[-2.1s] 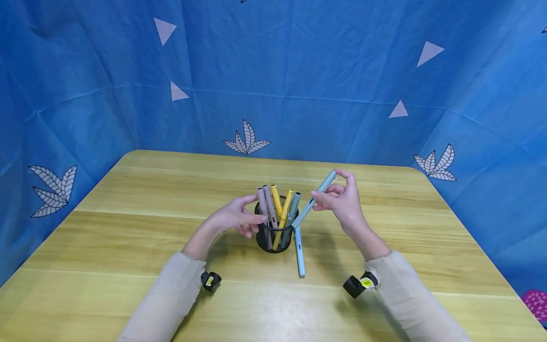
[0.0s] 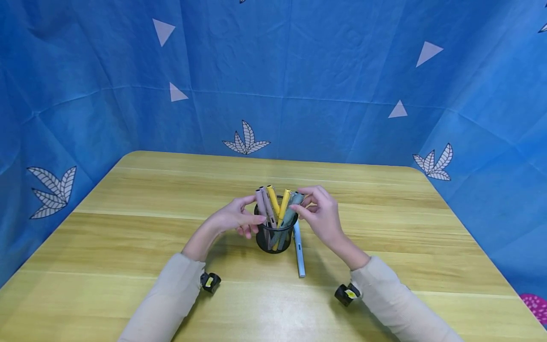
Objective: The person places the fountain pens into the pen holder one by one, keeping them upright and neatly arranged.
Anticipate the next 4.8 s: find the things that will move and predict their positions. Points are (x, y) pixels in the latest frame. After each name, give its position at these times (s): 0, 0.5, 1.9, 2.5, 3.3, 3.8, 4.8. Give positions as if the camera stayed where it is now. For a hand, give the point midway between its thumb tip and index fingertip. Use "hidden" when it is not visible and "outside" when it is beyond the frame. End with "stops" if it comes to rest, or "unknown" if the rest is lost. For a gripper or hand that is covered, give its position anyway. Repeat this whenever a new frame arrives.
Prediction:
right hand: (296, 199) (297, 200) (306, 204) (301, 217) (299, 226) (297, 227) (297, 230)

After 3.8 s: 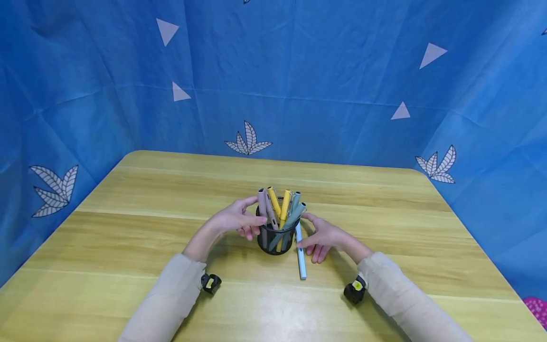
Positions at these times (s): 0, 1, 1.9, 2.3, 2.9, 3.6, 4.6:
light blue fountain pen: (301, 252) (303, 253) (309, 235) (313, 229) (318, 213) (318, 196) (292, 210)
right hand: (300, 228) (299, 231) (309, 217) (313, 210) (324, 190) (340, 177) (307, 189)

